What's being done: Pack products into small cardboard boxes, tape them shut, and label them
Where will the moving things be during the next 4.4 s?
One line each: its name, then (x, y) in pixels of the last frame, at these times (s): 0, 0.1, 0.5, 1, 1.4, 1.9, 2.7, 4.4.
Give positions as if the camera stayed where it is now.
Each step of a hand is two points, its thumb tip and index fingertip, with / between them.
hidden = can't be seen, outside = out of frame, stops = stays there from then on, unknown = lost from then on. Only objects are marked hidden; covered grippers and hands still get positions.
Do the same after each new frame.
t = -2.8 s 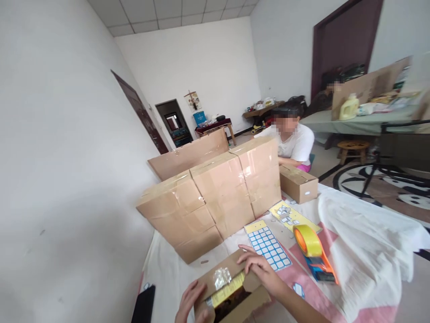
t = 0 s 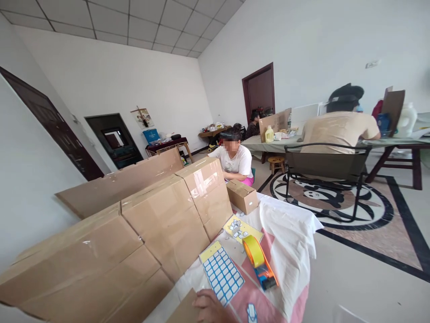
small brown cardboard box: (185, 311) (187, 313) outside outside outside outside outside outside
right hand: outside outside/(192, 322) outside outside/(192, 322) outside/(193, 322) outside/(193, 319) outside/(211, 320) outside

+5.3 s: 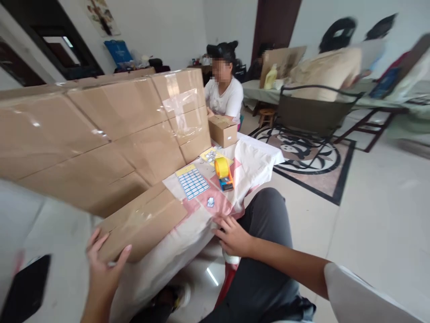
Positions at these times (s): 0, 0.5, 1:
right hand: (221, 243)/(212, 232) (203, 221)/(208, 217) (203, 219)/(207, 215)

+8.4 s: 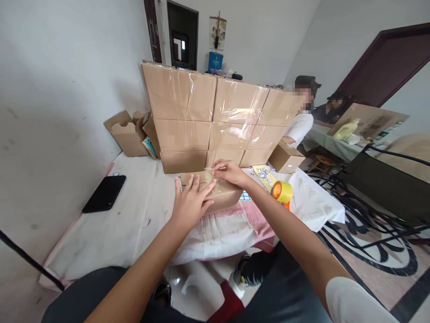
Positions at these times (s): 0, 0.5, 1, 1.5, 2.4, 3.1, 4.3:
small brown cardboard box: (216, 192) (215, 193) (218, 192) (208, 186) (194, 184) stops
blue and white label sheet: (246, 196) (246, 196) (246, 196) (246, 196) (246, 196) (246, 196) (240, 185)
small clump of used labels: (259, 202) (259, 202) (259, 202) (259, 202) (258, 200) (277, 164) hidden
left hand: (210, 199)/(214, 182) (213, 199)/(215, 186) (214, 199)/(219, 188) (206, 194)/(212, 189) (195, 193)/(204, 179) (192, 192)/(199, 187) (199, 194)/(200, 183)
right hand: (211, 174)/(212, 175) (207, 176)/(214, 178) (207, 174)/(218, 173) (242, 169)/(244, 173) (260, 200)/(255, 200) (277, 166)/(276, 165) (240, 172)/(243, 171)

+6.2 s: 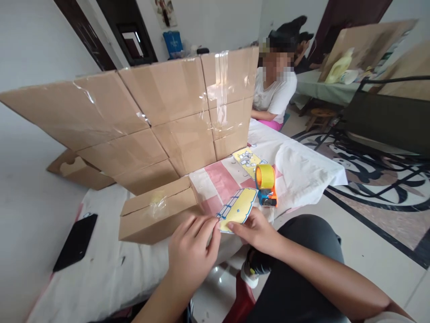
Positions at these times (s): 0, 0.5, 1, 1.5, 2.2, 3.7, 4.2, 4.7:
blue and white label sheet: (236, 209) (227, 184) (234, 193) (224, 196) (230, 192) stops
small white label sticker: (219, 218) (214, 222) (203, 233) (189, 239) (199, 238) (200, 230) (200, 231) (216, 202)
left hand: (214, 226)/(219, 223) (207, 227)/(212, 227) (195, 241)/(198, 236) (183, 246)/(186, 240) (193, 242)/(199, 224) (194, 240)/(198, 238) unknown
right hand: (225, 229)/(228, 230) (241, 189)/(244, 187) (236, 172)/(234, 163) (224, 183)/(219, 177) (199, 240)/(199, 240) (200, 232)/(203, 231) (198, 234)/(202, 231) (212, 201)/(217, 202)

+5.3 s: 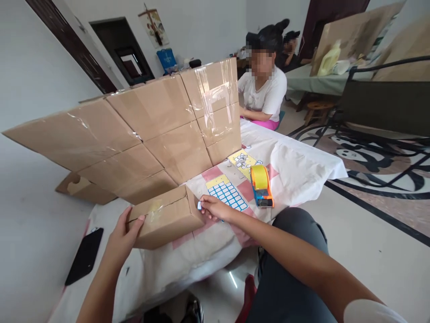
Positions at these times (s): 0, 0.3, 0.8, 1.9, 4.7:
open cardboard box with notched flap: (82, 188) (82, 188) (82, 188) (82, 188) (65, 187)
left hand: (141, 214)/(132, 207) (141, 214)/(132, 207) (141, 214)/(131, 208) (141, 213)/(134, 207) (91, 197)/(79, 193)
right hand: (200, 204)/(202, 205) (196, 203)/(200, 206) (194, 204)/(198, 207) (202, 225)/(192, 216) (103, 199)/(111, 194)

